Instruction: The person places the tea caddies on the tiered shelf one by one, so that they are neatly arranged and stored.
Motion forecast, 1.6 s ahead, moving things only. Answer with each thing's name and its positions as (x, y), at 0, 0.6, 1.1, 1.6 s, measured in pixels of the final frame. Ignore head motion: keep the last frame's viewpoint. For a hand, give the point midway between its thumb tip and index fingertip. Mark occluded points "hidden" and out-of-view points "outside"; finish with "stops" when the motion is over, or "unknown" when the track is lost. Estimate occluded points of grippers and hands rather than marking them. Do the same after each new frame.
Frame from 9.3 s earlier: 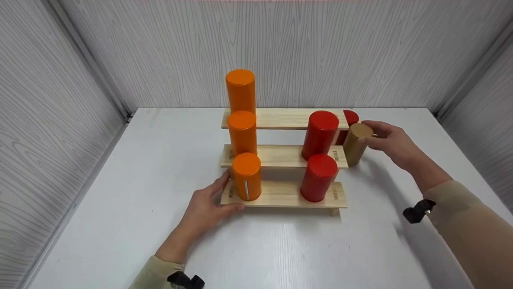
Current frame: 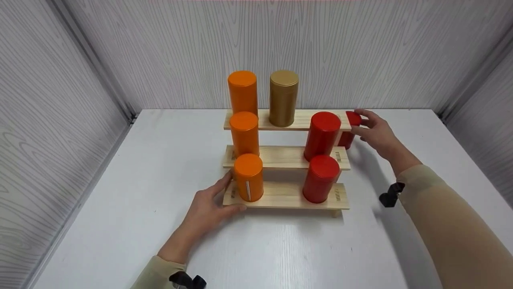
red cylindrical tea caddy: (349, 130) (349, 130) (352, 133) (363, 129)
right hand: (348, 114) (348, 115) (352, 116) (364, 110)

